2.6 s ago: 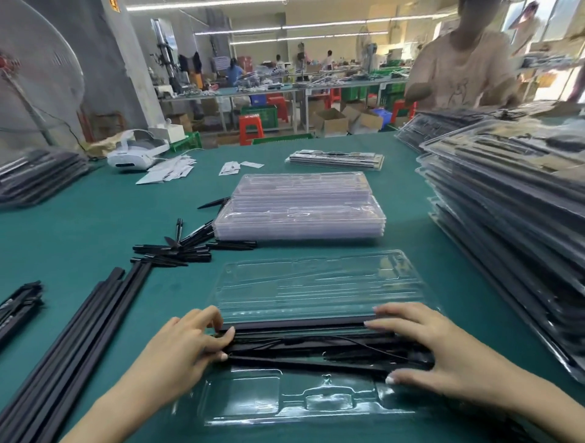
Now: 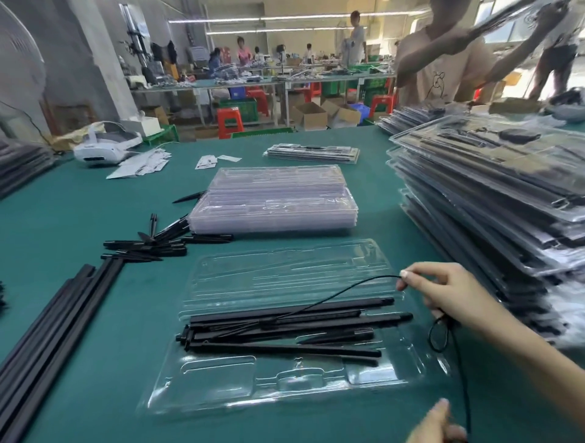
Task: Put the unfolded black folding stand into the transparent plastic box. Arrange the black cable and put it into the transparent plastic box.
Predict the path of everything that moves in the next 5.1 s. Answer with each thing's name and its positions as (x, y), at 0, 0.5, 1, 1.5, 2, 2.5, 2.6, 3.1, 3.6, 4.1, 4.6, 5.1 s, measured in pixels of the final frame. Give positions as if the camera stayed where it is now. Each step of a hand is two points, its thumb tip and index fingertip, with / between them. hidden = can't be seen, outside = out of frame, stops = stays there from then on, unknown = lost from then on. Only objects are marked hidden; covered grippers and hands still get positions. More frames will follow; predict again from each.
black folding stand: (288, 329) (288, 329) (288, 329) (288, 329) (288, 329) (288, 329) (288, 329) (288, 329) (274, 310) stops
black cable with inline controller: (443, 327) (401, 365) (344, 362) (344, 379) (332, 374) (337, 373) (337, 374) (337, 371) (364, 372) (362, 336) (363, 328) (360, 356)
right hand: (399, 273)/(400, 292) (404, 283)/(407, 300) (414, 291)/(411, 305) (416, 296)/(411, 308) (394, 297)/(386, 311) (395, 296)/(399, 294) (402, 298)/(401, 297) (409, 301)/(395, 272) (439, 331)/(413, 320) (448, 347)/(404, 325) (443, 301)/(413, 308) (381, 337)/(388, 343)

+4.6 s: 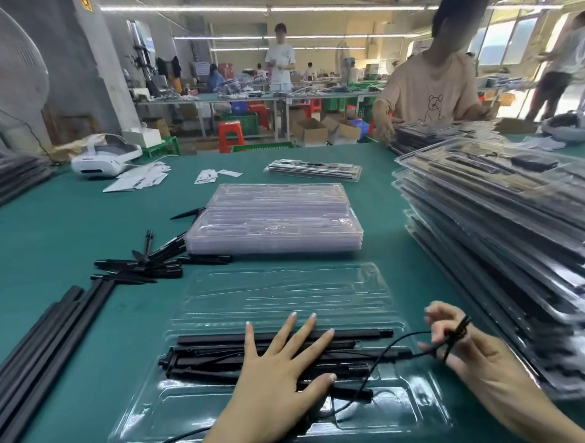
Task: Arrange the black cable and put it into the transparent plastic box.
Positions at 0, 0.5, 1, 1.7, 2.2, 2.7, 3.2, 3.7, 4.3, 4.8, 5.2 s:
black cable with inline controller: (375, 370) (371, 402) (364, 415) (356, 414) (352, 410) (353, 406) (356, 408) (369, 412) (289, 419) (287, 417) (285, 416)
left hand: (335, 374)/(341, 333) (333, 372)/(339, 330) (333, 373)/(338, 329) (335, 366)/(343, 332) (332, 360)/(342, 324) (368, 411)/(348, 377) (367, 417)/(350, 367) (363, 405)/(351, 360) outside/(369, 407) outside/(380, 420) outside/(389, 426)
right hand: (468, 347)/(430, 348) (395, 381)/(401, 386) (374, 412)/(386, 427) (392, 394)/(374, 391) (369, 435)/(371, 359) (371, 412)/(370, 402) (400, 386)/(383, 366) (386, 398)/(380, 388) (383, 412)/(376, 382) (378, 290)/(394, 259) (426, 232)/(392, 276)

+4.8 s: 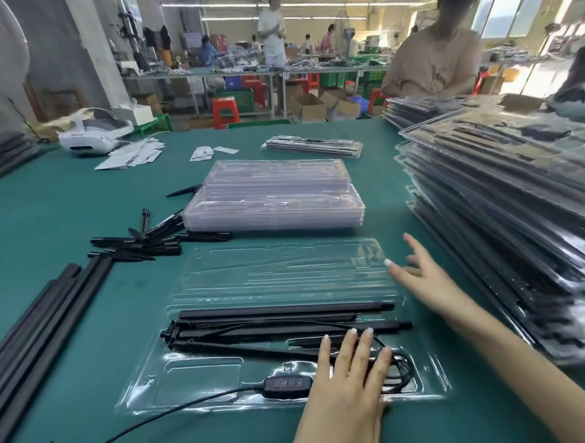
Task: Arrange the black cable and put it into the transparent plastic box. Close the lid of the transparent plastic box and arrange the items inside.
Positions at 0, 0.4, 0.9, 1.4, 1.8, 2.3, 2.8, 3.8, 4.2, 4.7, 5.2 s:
transparent plastic clamshell box: (283, 318) (285, 323) (276, 350) (289, 352) (280, 351) (277, 353) (279, 350) (276, 366) (272, 368) (263, 368) (279, 364)
black cable with inline controller: (291, 386) (289, 385) (281, 387) (270, 399) stops
left hand: outside/(381, 388) outside/(390, 393) (381, 413)/(389, 331) (236, 323)/(239, 275) (235, 339)/(245, 300) (348, 310)/(343, 270) (351, 312)/(362, 279) (404, 377)/(394, 322) (400, 375)/(394, 317) (437, 392)/(370, 299) (308, 304)/(300, 264)
right hand: (381, 264)/(397, 234) (433, 204)/(397, 249) (357, 369)/(323, 332) (348, 376)/(336, 345) (346, 358)/(325, 308) (335, 360)/(331, 297) (411, 376)/(364, 280) (419, 402)/(362, 297) (417, 405)/(359, 291) (418, 398)/(365, 277) (419, 409)/(369, 286)

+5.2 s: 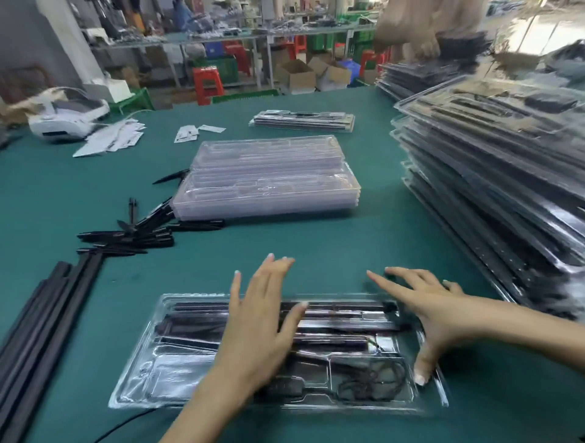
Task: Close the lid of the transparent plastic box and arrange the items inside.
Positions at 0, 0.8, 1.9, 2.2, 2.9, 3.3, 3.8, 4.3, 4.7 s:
transparent plastic clamshell box: (279, 352) (287, 353) (295, 360) (284, 352) (289, 357) (293, 358) (290, 355) (294, 357) (296, 361)
black folding stand: (279, 329) (279, 329) (279, 329) (258, 336) (270, 338) (270, 343) (269, 341) (264, 351) (268, 357)
black cable with inline controller: (288, 387) (288, 387) (288, 387) (258, 396) (264, 392) (269, 396) outside outside outside
left hand: (305, 294)/(295, 254) (269, 320)/(257, 276) (204, 347)/(194, 300) outside/(90, 422) (106, 409)/(117, 373) (110, 389)/(126, 369) (109, 367)/(126, 361) (128, 361)/(124, 359) (128, 370)/(121, 379)
right hand: (415, 385)/(365, 269) (268, 364)/(286, 269) (267, 369)/(276, 279) (245, 352)/(259, 274) (160, 438)/(163, 417) (140, 409)/(149, 379) (164, 373)/(169, 387) (159, 372)/(161, 394) (162, 389)/(172, 403)

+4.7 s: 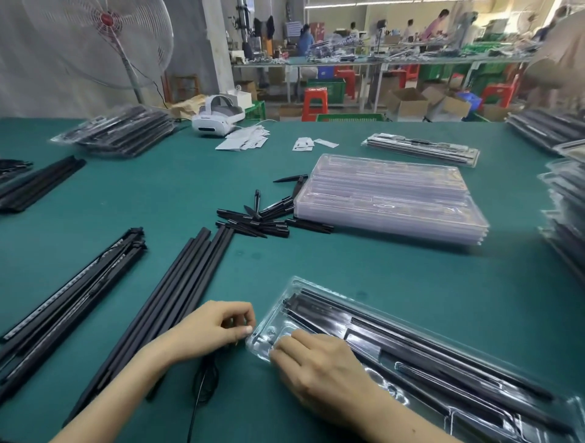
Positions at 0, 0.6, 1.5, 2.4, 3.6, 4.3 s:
transparent plastic clamshell box: (407, 379) (403, 379) (388, 367) (390, 373) (388, 363) (386, 369)
black folding stand: (404, 361) (402, 361) (394, 353) (398, 362) (396, 348) (400, 350)
black cable with inline controller: (206, 379) (199, 391) (201, 389) (201, 389) (211, 405) (214, 411)
left hand: (252, 329)/(250, 334) (269, 330)/(261, 332) (264, 338)/(259, 323) (281, 335)/(262, 321) (269, 332)/(268, 329) (269, 342)/(268, 334)
right hand: (282, 355)/(289, 370) (283, 371)/(276, 371) (268, 339)/(260, 274) (275, 333)/(256, 275) (268, 325)/(273, 315) (268, 335)/(274, 320)

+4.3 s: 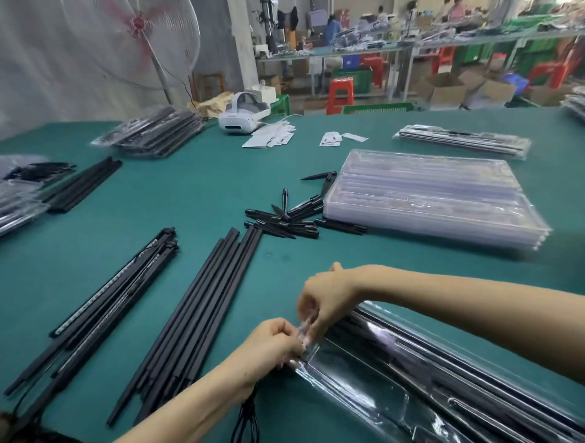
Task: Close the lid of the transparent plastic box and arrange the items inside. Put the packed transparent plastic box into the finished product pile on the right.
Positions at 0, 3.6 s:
transparent plastic clamshell box: (430, 388) outside
black folding stand: (448, 370) outside
black cable with inline controller: (247, 420) outside
left hand: (301, 351)/(300, 342) outside
right hand: (300, 343)/(305, 326) outside

